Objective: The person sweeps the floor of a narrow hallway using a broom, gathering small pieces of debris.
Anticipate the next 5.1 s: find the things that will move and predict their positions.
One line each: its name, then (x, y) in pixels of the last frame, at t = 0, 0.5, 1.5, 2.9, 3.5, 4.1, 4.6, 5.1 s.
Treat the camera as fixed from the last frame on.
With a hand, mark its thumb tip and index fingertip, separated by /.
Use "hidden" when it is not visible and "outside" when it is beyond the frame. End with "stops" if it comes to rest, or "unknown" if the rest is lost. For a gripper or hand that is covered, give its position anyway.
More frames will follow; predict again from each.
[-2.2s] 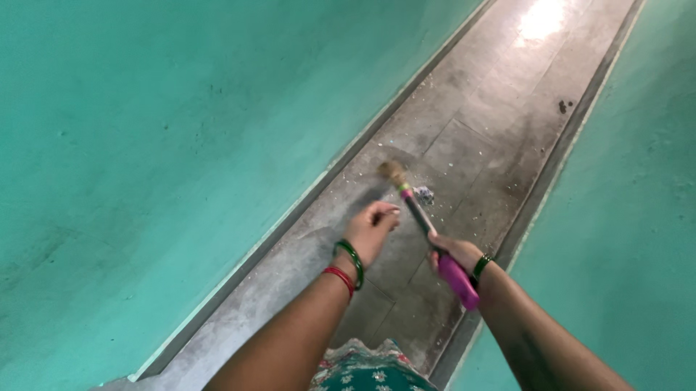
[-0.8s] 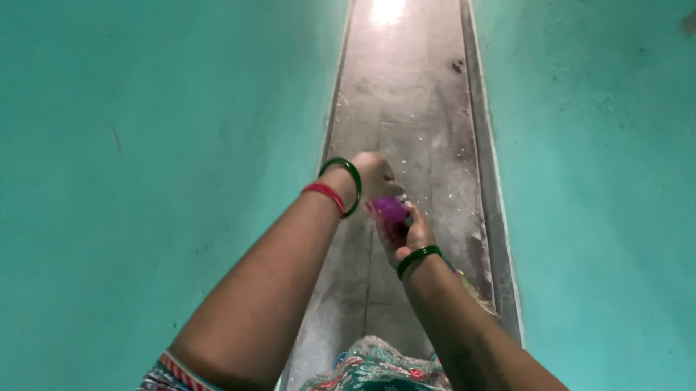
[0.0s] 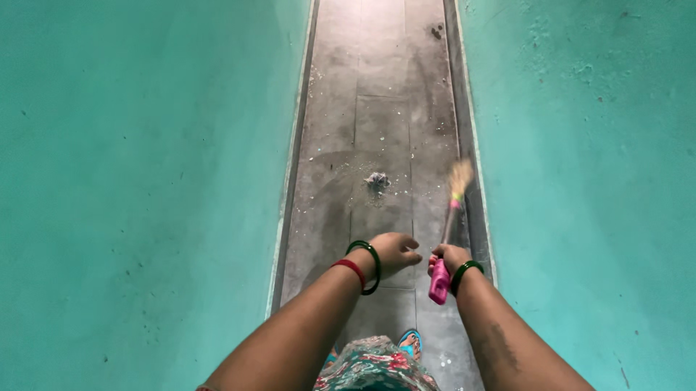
grass broom with pink handle: (451, 228) (449, 255) (452, 278) (450, 294) (456, 299) (489, 273) (478, 256) (456, 220)
left hand: (418, 260)/(413, 248) (406, 276)/(403, 270) (421, 271)/(417, 267) (442, 286)/(439, 292) (459, 294)/(454, 300) (465, 293)/(460, 301) (481, 256)/(471, 255) (467, 187)/(470, 195)
right hand: (434, 251)/(434, 254) (460, 291)/(465, 291) (453, 303)/(457, 307) (470, 326)/(467, 315) (476, 337)/(471, 317) (504, 314)/(505, 304) (486, 275)/(485, 282) (458, 203)/(452, 200)

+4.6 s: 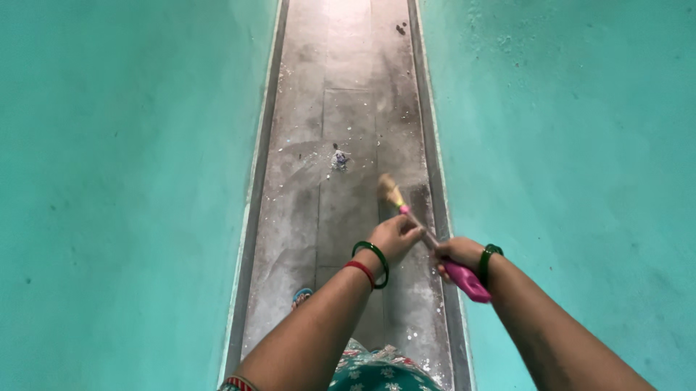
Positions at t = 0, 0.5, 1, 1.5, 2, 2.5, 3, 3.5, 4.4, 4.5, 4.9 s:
grass broom with pink handle: (428, 238) (400, 199) (383, 196) (399, 207) (389, 228) (403, 228) (395, 198) (395, 197) (399, 165) (399, 163) (389, 198)
left hand: (421, 231)/(415, 233) (406, 165)/(414, 175) (378, 167)/(385, 177) (373, 183)/(377, 190) (372, 187)/(375, 193) (377, 199)/(377, 206) (382, 193)/(379, 199) (392, 195)/(390, 201) (349, 178)/(349, 193) (339, 173)/(340, 189) (350, 175)/(351, 188)
right hand: (436, 256)/(436, 262) (402, 182)/(396, 180) (386, 178)/(380, 179) (391, 224)/(398, 228) (380, 249)/(386, 252) (390, 240)/(391, 243) (389, 214)/(388, 218) (397, 212)/(395, 216) (393, 161)/(393, 164) (394, 172)/(393, 174) (380, 206)/(381, 209)

